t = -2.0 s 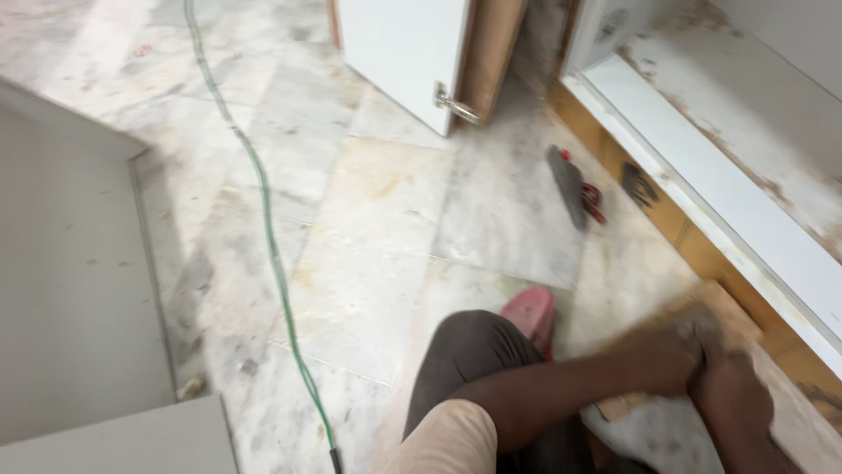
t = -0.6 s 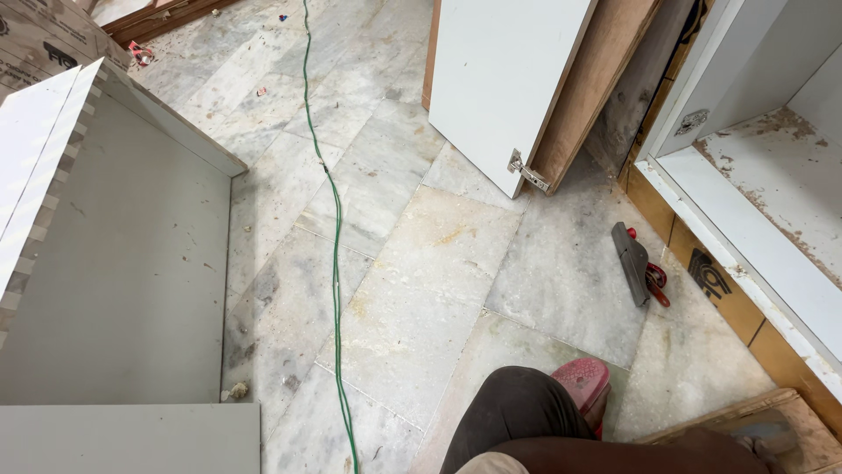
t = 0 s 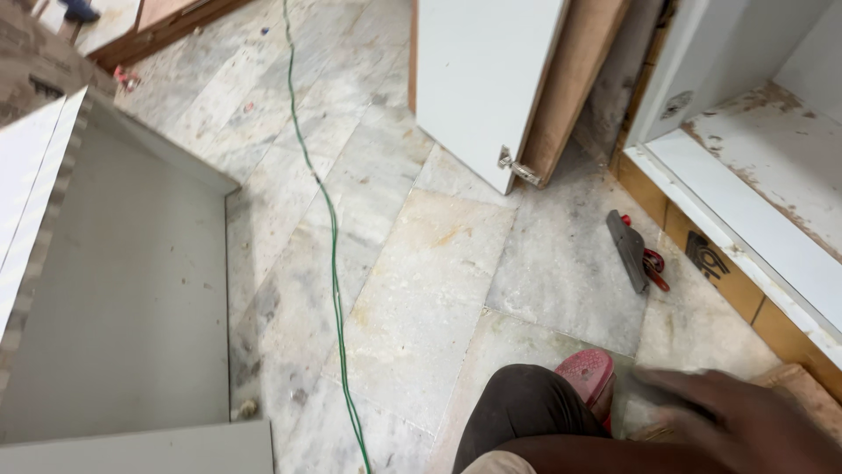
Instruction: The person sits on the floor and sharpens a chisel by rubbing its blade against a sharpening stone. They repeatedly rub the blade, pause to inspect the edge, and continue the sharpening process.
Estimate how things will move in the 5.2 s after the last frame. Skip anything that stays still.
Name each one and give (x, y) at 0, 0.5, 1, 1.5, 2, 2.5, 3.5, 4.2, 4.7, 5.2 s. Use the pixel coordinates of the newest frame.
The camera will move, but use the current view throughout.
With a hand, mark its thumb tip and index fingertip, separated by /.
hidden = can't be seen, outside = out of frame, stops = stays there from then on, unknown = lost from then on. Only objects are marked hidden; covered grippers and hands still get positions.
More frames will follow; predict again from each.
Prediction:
wide chisel with brown wooden handle: (710, 415) outside outside outside outside outside outside outside outside outside
left hand: outside/(749, 447) outside outside/(797, 424) (756, 467)/(789, 418) (750, 458)/(775, 417) (762, 452)/(793, 419) (738, 450)/(773, 407) (750, 444)/(772, 417) (755, 450)/(784, 409) (749, 451)/(780, 417)
right hand: (672, 424)/(660, 392) outside (793, 452)/(802, 420) (789, 440)/(794, 417) (783, 439)/(786, 412) (802, 438)/(810, 425) (776, 442)/(783, 414) (782, 444)/(785, 411) (779, 441)/(787, 409) (786, 443)/(796, 424)

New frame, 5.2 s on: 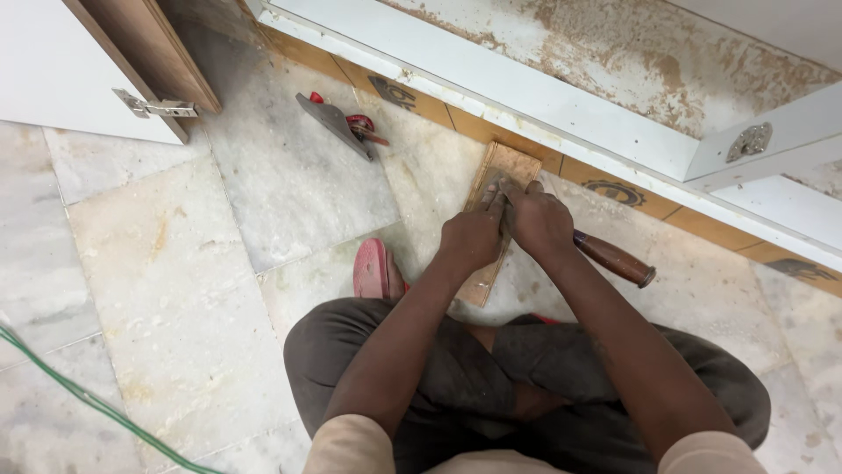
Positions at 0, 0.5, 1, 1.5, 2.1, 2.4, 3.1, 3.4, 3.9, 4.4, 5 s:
wide chisel with brown wooden handle: (570, 234) (568, 257) (566, 256) (571, 237) (564, 257) (566, 246) (520, 219) (560, 224) (564, 236) (563, 250) (568, 222)
left hand: (493, 243)/(497, 203) (493, 238)/(494, 196) (494, 245)/(495, 197) (505, 243)/(500, 199) (509, 258)/(497, 199) (499, 236)/(496, 217) (509, 254)/(509, 237) (499, 243)/(498, 229) (505, 238)/(499, 195) (500, 237)/(492, 190) (508, 235)/(500, 195)

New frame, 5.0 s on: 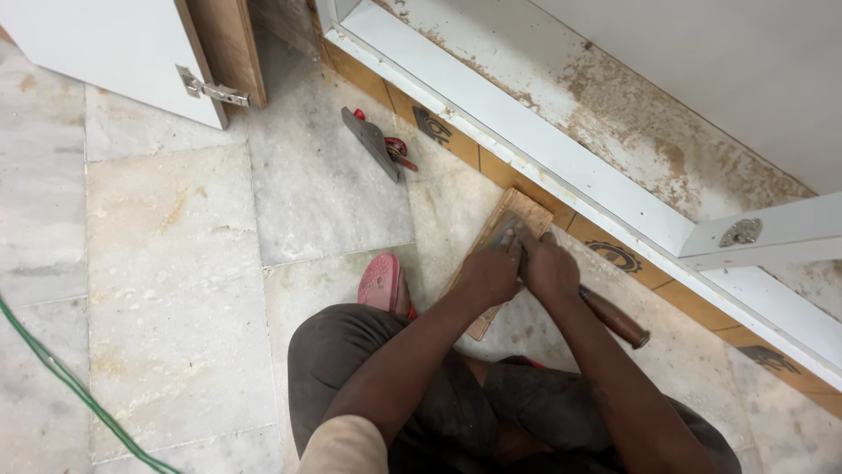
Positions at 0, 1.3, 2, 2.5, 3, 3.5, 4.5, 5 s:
wide chisel with brown wooden handle: (575, 286) (577, 306) (577, 310) (574, 307) (586, 288) (588, 343) (579, 345) (578, 347)
left hand: (516, 287)/(515, 248) (518, 297)/(516, 243) (519, 301)/(519, 249) (518, 286)/(516, 246) (517, 287)/(524, 250) (572, 288)/(562, 263) (547, 282)/(561, 276) (548, 283)/(553, 258)
right hand: (522, 266)/(518, 249) (525, 266)/(519, 238) (527, 271)/(523, 246) (526, 267)/(522, 242) (526, 261)/(529, 243) (622, 284)/(574, 290) (605, 299)/(552, 301) (601, 300)/(549, 304)

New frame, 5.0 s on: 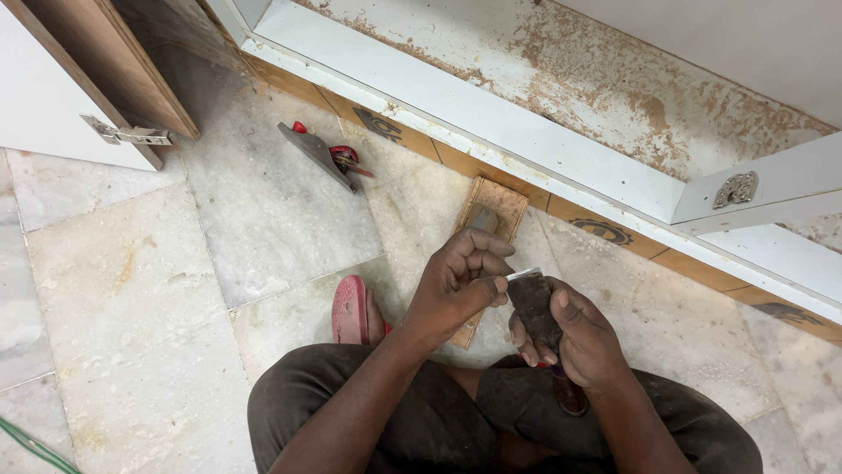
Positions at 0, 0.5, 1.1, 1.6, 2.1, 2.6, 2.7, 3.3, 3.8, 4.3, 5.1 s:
wide chisel with brown wooden handle: (550, 342) (547, 346) (541, 347) (560, 344) (592, 322) (610, 331) (608, 331) (598, 334) (558, 304) (563, 300) (556, 296)
left hand: (502, 281)/(506, 251) (504, 281)/(504, 249) (502, 256)/(508, 249) (516, 288)/(522, 267) (516, 289)/(527, 263) (519, 296)/(531, 276) (520, 297)/(531, 277) (516, 292)/(526, 274) (490, 256)/(490, 255) (511, 326)/(489, 271) (479, 286)/(484, 236)
right hand: (566, 288)/(516, 297) (560, 292)/(510, 298) (551, 298)/(509, 310) (581, 290)/(529, 298) (535, 311)/(551, 273) (535, 310)/(562, 271) (535, 311)/(561, 272) (529, 308)/(559, 269) (511, 276)/(523, 239) (500, 275)/(489, 249) (495, 260)/(490, 240)

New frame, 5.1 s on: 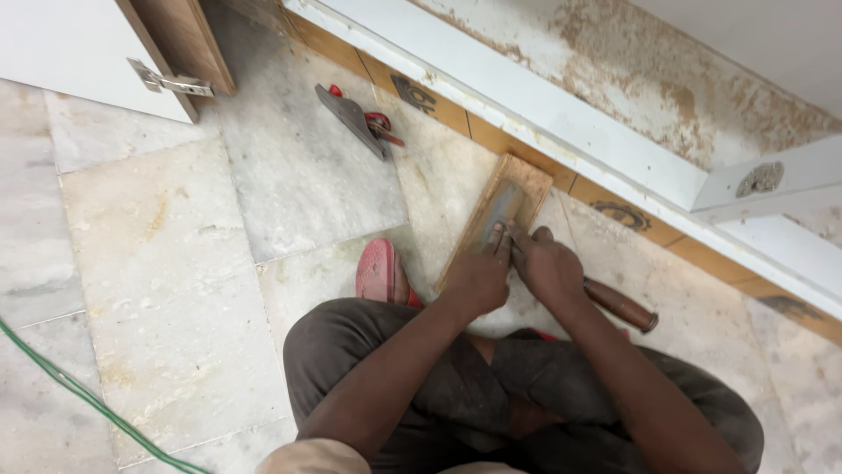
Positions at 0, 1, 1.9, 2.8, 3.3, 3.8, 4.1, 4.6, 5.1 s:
wide chisel with brown wooden handle: (575, 279) (577, 261) (570, 282) (564, 283) (572, 267) (568, 275) (569, 258) (566, 278) (562, 280)
left hand: (500, 266)/(508, 217) (488, 262)/(507, 217) (482, 282)/(507, 222) (484, 289)/(505, 225) (490, 285)/(500, 221) (485, 294)/(503, 222) (488, 281)/(499, 214) (492, 292)/(499, 222) (484, 285)/(502, 217)

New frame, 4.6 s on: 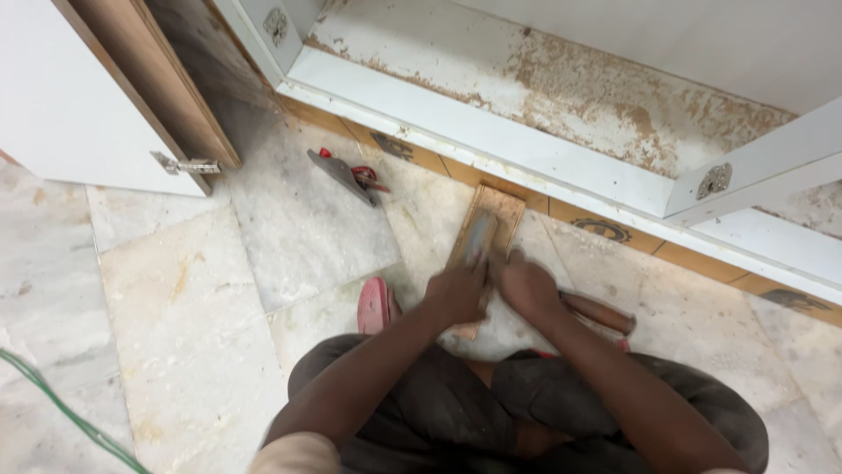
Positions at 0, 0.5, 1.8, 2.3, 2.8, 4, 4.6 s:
wide chisel with brown wooden handle: (553, 292) (549, 295) (550, 276) (549, 283) (542, 310) (545, 311) (557, 300)
left hand: (484, 315)/(483, 248) (476, 309)/(484, 244) (480, 299)/(483, 242) (477, 309)/(479, 251) (466, 316)/(477, 255) (472, 328)/(477, 261) (498, 251)/(494, 229)
right hand: (491, 269)/(490, 244) (491, 262)/(494, 242) (497, 263)/(497, 250) (496, 268)/(498, 252) (487, 280)/(488, 254) (488, 279)/(489, 255) (570, 232)/(532, 250)

